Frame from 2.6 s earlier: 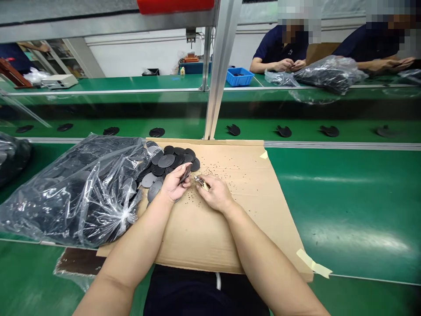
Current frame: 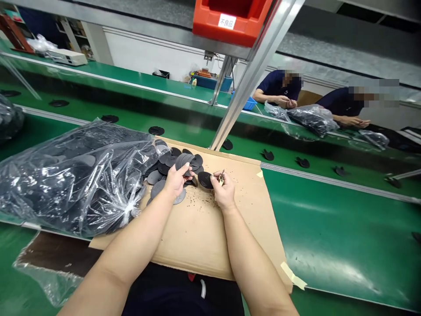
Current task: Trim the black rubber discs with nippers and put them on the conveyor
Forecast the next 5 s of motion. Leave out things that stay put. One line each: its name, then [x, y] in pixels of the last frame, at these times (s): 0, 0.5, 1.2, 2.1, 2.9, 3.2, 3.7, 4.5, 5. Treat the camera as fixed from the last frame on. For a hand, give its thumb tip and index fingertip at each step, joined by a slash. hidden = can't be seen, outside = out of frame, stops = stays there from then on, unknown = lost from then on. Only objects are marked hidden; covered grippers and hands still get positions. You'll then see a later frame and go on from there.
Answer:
metal nippers with cream handles: [221, 178] [221, 179] [218, 182] [216, 186] [228, 179] [226, 180] [221, 180] [219, 179] [217, 185]
stack of black rubber discs: [185, 163] [192, 172] [193, 177] [193, 179] [185, 158] [180, 128] [174, 133] stops
stack of black rubber discs: [227, 144] [227, 144] [227, 144] [227, 144] [227, 144] [227, 144] [229, 140] [239, 158] [225, 176]
left hand: [191, 163]/[187, 166] [205, 176]/[198, 169] [207, 179]/[204, 174] [204, 175]/[204, 173] [198, 157]/[192, 148] [193, 134]/[192, 124] [216, 141]/[212, 139] [217, 155]/[208, 149] [210, 175]/[203, 167]
right hand: [212, 177]/[213, 176] [212, 178]/[213, 175] [209, 180]/[208, 183] [209, 183]/[206, 179] [222, 174]/[223, 172] [220, 175]/[220, 173] [216, 175]/[219, 173] [211, 178]/[220, 171] [210, 182]/[212, 176]

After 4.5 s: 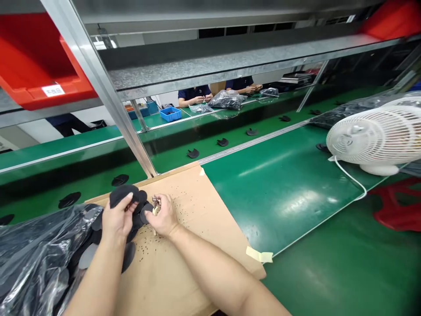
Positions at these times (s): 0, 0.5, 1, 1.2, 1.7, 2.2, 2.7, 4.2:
metal nippers with cream handles: [156, 207] [150, 218] [152, 214] [145, 218] [146, 218] [150, 216] [151, 215] [143, 229]
stack of black rubber discs: [124, 197] [119, 223] [114, 222] [107, 224] [103, 227] [103, 225] [101, 225] [116, 233]
left hand: [133, 192]/[125, 190] [132, 217]/[129, 210] [130, 214]/[132, 214] [125, 213]/[126, 216] [124, 214]/[126, 217] [124, 214]/[126, 216] [122, 213]/[123, 214] [133, 218]/[135, 213]
right hand: [147, 212]/[153, 199] [139, 222]/[142, 212] [143, 217]/[143, 209] [142, 222]/[140, 213] [144, 219]/[142, 214] [149, 217]/[144, 213] [146, 218]/[142, 213] [146, 232]/[142, 230]

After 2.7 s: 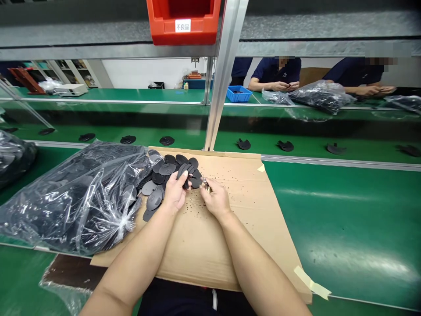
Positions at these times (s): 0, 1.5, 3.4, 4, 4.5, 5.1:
metal nippers with cream handles: [207, 185] [194, 193] hidden hidden [209, 188] [211, 188]
stack of black rubber discs: [184, 174] [191, 186] [166, 172] [169, 174] [182, 176] [193, 178]
left hand: [189, 171]/[185, 172] [193, 179]/[194, 176] [179, 165]/[180, 170] [181, 168]/[183, 169] [193, 172]/[189, 169] [200, 182]/[195, 174]
right hand: [202, 186]/[198, 179] [197, 197]/[192, 193] unknown

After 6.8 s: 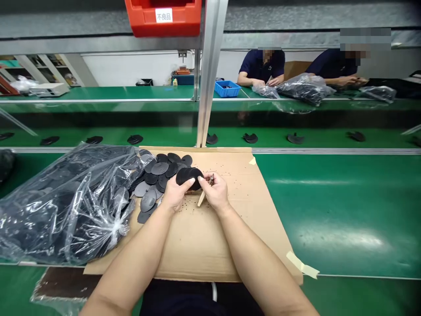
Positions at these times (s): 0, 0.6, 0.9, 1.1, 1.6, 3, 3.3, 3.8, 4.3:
metal nippers with cream handles: [208, 184] [204, 189] [205, 188] [206, 188] [202, 189] [203, 189] [209, 177] [206, 173] [206, 172]
stack of black rubber discs: [189, 176] [189, 178] [190, 179] [191, 179] [187, 178] [189, 180] [181, 165] [166, 135] [152, 138]
stack of black rubber discs: [212, 139] [212, 139] [212, 139] [212, 139] [212, 139] [212, 139] [212, 139] [212, 139] [196, 131]
left hand: [194, 180]/[191, 172] [194, 182]/[192, 176] [194, 182]/[193, 179] [194, 183]/[194, 180] [188, 177]/[189, 171] [190, 175]/[193, 177] [184, 164]/[177, 158] [175, 139]/[172, 131] [194, 135]/[192, 131]
right hand: [200, 177]/[202, 178] [194, 182]/[200, 191] [194, 183]/[203, 192] [194, 182]/[204, 192] [193, 185]/[190, 178] [195, 183]/[190, 179] [199, 176]/[210, 168] [198, 174]/[206, 167] [200, 175]/[206, 166]

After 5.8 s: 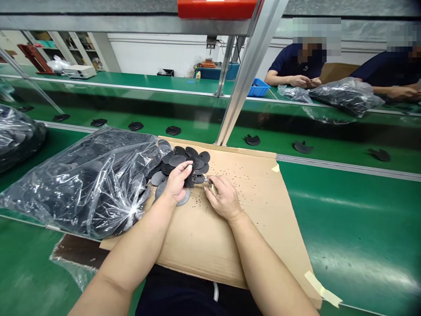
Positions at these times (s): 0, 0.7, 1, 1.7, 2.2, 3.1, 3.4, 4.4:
metal nippers with cream handles: [209, 183] [207, 183] [219, 180] [218, 181] [212, 186] [200, 193] [200, 194] [204, 192]
stack of black rubber discs: [189, 175] [191, 175] [195, 171] [195, 172] [194, 175] [194, 186] stops
left hand: [194, 166]/[192, 162] [192, 165]/[190, 163] [199, 175]/[190, 163] [194, 169]/[191, 164] [192, 169]/[193, 164] [196, 178]/[198, 174] [197, 178]/[198, 175] [197, 175]/[198, 172]
right hand: [207, 187]/[205, 178] [211, 189]/[203, 180] [214, 183]/[213, 174] [213, 184]/[213, 174] [208, 189]/[205, 179] [203, 200]/[193, 187] [204, 200]/[192, 189] [206, 196]/[196, 187]

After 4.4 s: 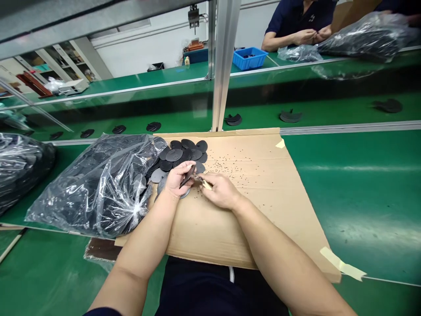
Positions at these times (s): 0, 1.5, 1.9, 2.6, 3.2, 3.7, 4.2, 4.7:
metal nippers with cream handles: [203, 182] [200, 175] [198, 173] [226, 163] [222, 165] [222, 166] [217, 171] [215, 174]
stack of black rubber discs: [188, 175] [182, 158] [182, 158] [198, 166] [198, 168] [200, 169] stops
left hand: [192, 166]/[193, 163] [184, 158]/[183, 158] [184, 158]/[183, 159] [198, 165]/[198, 161] [203, 169]/[201, 162] [205, 170]/[203, 163] [200, 167]/[202, 165] [199, 167]/[203, 169]
right hand: [205, 185]/[194, 178] [207, 179]/[199, 175] [208, 178]/[200, 176] [213, 168]/[217, 158] [208, 168]/[212, 162] [206, 168]/[215, 164] [206, 173]/[207, 166] [207, 173]/[204, 170]

